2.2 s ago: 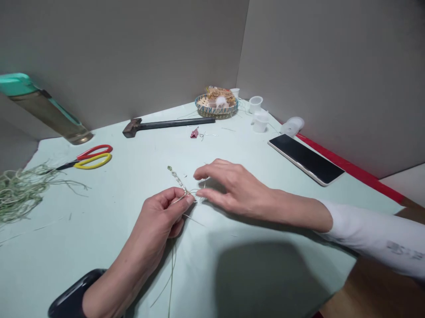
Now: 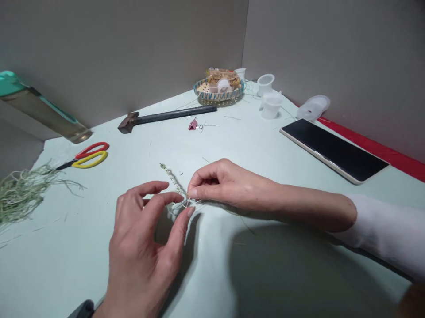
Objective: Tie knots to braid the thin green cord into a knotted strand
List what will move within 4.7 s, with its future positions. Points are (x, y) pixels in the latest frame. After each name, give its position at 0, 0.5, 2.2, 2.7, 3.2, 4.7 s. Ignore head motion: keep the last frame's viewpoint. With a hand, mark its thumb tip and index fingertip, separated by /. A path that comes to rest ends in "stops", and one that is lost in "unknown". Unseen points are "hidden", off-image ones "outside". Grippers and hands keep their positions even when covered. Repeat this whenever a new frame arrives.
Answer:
left hand: (187, 209)/(182, 199) (187, 205)/(187, 209) (114, 198)/(105, 211) (181, 235)/(188, 240) (183, 186)/(185, 191) (178, 195)/(176, 204)
right hand: (192, 195)/(191, 203) (204, 198)/(197, 192) (253, 221)/(242, 221) (227, 209)/(229, 214) (223, 220)/(220, 229) (186, 201)/(190, 207)

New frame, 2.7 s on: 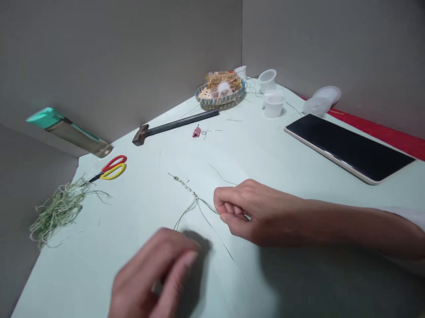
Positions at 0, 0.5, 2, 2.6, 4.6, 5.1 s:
knotted green cord with white beads: (188, 188) (185, 188) (182, 190) (183, 191) (192, 197) (192, 197)
turquoise bottle lid: (45, 117) (45, 117) (45, 117) (45, 117) (33, 119) (43, 120)
left hand: (187, 240)/(193, 244) (188, 195)/(191, 199) (184, 203)/(185, 210) (186, 203)/(184, 209) (66, 134)/(58, 133) (68, 128)/(61, 128)
right hand: (228, 215)/(231, 220) (224, 226)/(222, 235) (192, 207)/(197, 213) (195, 212)/(199, 219) unknown

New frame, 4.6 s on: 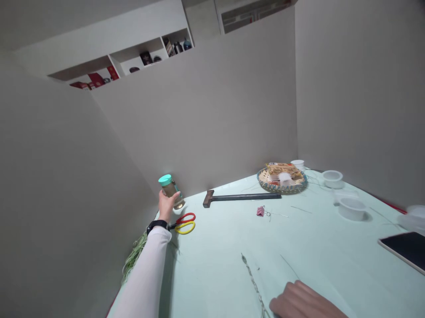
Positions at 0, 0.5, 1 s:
clear water bottle: (173, 194) (174, 193) (186, 211)
turquoise bottle lid: (165, 179) (167, 179) (175, 182)
left hand: (174, 190)/(169, 188) (175, 185)/(171, 184) (189, 195)/(186, 189)

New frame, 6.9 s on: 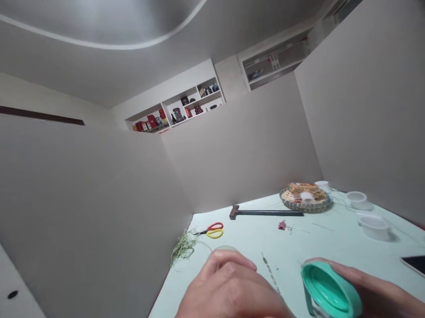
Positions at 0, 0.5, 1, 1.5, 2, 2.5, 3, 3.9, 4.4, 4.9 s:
clear water bottle: hidden hidden (270, 299) (246, 279) (237, 268) (236, 262) (231, 261) (229, 265) (227, 258) (228, 246)
turquoise bottle lid: hidden (329, 287) (293, 245) (252, 245) (243, 238) (239, 233) (233, 234) (232, 235) (232, 228) (229, 220)

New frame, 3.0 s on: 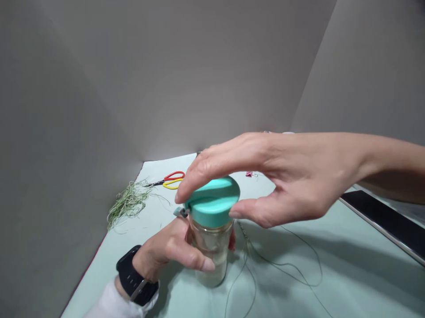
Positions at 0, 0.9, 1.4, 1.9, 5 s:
knotted green cord with white beads: (242, 230) (242, 230) (242, 230) (242, 230) (251, 224)
clear water bottle: (212, 250) (207, 250) (205, 241) (205, 222) (153, 154)
turquoise bottle lid: (212, 199) (210, 196) (208, 184) (202, 175) (142, 137)
left hand: (222, 267)/(238, 245) (215, 245)/(230, 233) (217, 236)/(229, 224) (221, 211)/(225, 201) (236, 202)/(231, 197)
right hand: (243, 206)/(181, 203) (241, 198)/(183, 214) (197, 211)/(199, 188) (190, 187)/(208, 174) (245, 203)/(240, 194)

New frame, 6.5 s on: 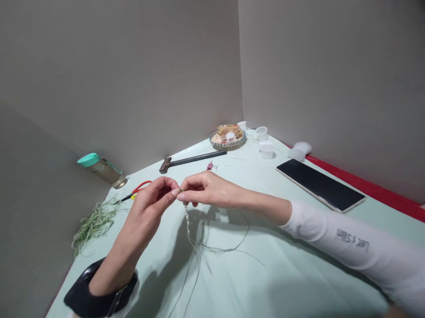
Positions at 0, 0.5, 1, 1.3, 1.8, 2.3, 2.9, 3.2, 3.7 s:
knotted green cord with white beads: (187, 221) (191, 215) (197, 208) (196, 208) (195, 209) (198, 212) stops
left hand: (182, 187)/(181, 191) (182, 216)/(191, 226) (197, 230)/(199, 238) (200, 235)/(196, 240) (197, 229)/(195, 230) (198, 231)/(194, 231) (205, 232)/(199, 236) (209, 231)/(201, 235) (204, 231)/(202, 240)
right hand: (177, 198)/(183, 203) (178, 179)/(182, 192) (184, 174)/(189, 187) (187, 172)/(195, 184) (183, 176)/(193, 185) (183, 179)/(196, 189) (183, 181)/(193, 188) (184, 179)/(193, 188) (182, 182)/(195, 193)

